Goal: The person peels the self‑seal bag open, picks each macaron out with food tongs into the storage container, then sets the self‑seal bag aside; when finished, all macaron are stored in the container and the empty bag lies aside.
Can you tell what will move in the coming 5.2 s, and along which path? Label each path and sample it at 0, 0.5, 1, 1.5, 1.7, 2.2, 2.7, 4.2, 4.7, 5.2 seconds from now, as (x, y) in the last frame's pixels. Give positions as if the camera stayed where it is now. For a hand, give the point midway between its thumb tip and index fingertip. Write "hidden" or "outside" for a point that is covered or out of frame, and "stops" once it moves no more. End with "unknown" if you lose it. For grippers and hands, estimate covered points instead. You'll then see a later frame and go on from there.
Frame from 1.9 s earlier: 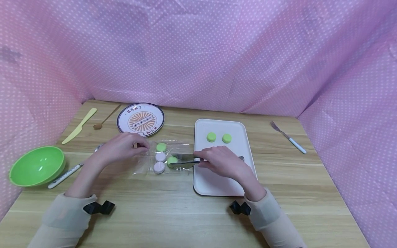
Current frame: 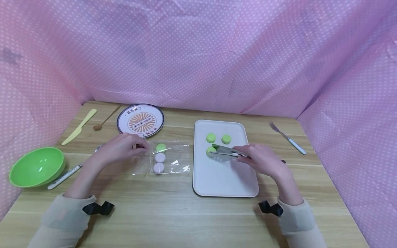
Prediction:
metal food tongs: (239, 154) (240, 154) (240, 154) (240, 154) (240, 154) (234, 150) (208, 150) (189, 148) (189, 148) (194, 149)
right hand: (234, 156) (235, 156) (234, 157) (234, 157) (234, 157) (228, 153) (204, 153) (184, 153) (184, 154) (190, 154)

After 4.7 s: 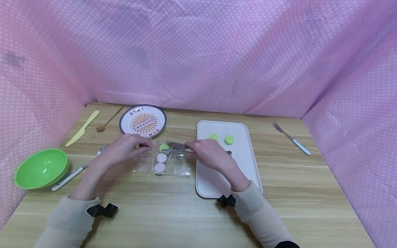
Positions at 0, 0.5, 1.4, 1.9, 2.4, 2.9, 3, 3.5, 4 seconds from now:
metal food tongs: (191, 149) (196, 150) (196, 152) (198, 153) (198, 153) (220, 150) (229, 149) (260, 156) (259, 160)
green macaron: (164, 148) (168, 150) (168, 151) (171, 152) (171, 153) (191, 147) (201, 144) (231, 150) (229, 155)
right hand: (187, 155) (192, 156) (193, 157) (196, 158) (194, 158) (215, 153) (225, 152) (258, 160) (256, 161)

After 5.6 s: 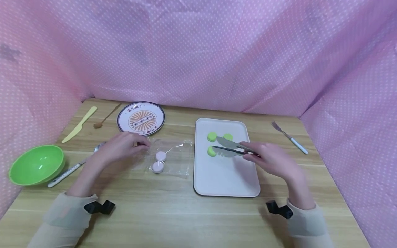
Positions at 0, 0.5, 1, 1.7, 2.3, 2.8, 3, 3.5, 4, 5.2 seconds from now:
metal food tongs: (244, 149) (210, 149) (195, 153) (189, 152) (199, 151) (199, 151) (199, 151) (220, 147) (248, 156) (245, 167)
pale pink macaron: (161, 156) (161, 156) (161, 156) (161, 155) (172, 153) (171, 153) (172, 153) (192, 145) (219, 152) (213, 168)
right hand: (240, 153) (207, 154) (192, 159) (187, 159) (193, 156) (195, 158) (194, 157) (216, 152) (245, 160) (240, 171)

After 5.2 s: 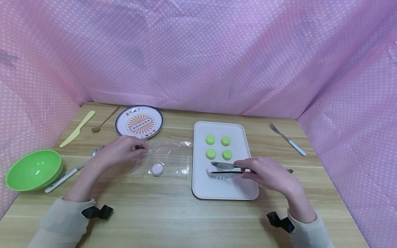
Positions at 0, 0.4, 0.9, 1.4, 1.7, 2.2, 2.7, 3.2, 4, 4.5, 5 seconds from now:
metal food tongs: (243, 169) (242, 169) (242, 169) (243, 169) (237, 160) (208, 152) (211, 150) (203, 155) (187, 164) (194, 159) (195, 159)
pale pink macaron: (158, 169) (158, 169) (158, 169) (158, 169) (158, 169) (158, 169) (158, 169) (158, 169) (159, 170) (166, 164) (167, 162)
right hand: (238, 174) (238, 174) (238, 174) (238, 172) (232, 165) (205, 158) (209, 157) (201, 162) (185, 169) (191, 164) (191, 163)

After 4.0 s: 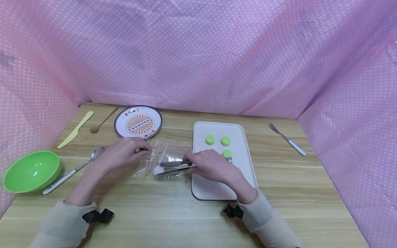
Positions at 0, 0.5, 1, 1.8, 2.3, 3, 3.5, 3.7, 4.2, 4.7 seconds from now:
metal food tongs: (187, 165) (194, 160) (194, 159) (201, 157) (238, 152) (263, 160) (260, 168) stops
pale pink macaron: (158, 171) (165, 164) (166, 162) (174, 159) (209, 149) (232, 156) (229, 170) stops
right hand: (185, 170) (191, 164) (191, 164) (198, 160) (235, 156) (261, 163) (258, 172) stops

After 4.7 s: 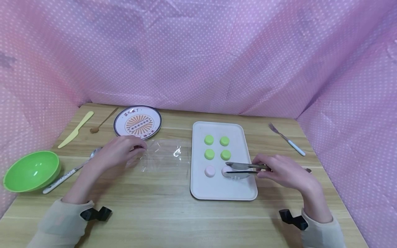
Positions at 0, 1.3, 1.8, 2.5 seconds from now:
metal food tongs: (257, 168) (259, 169) (266, 151) (272, 153)
left hand: (141, 151) (141, 151) (139, 149) (136, 159)
right hand: (255, 174) (256, 175) (263, 150) (270, 144)

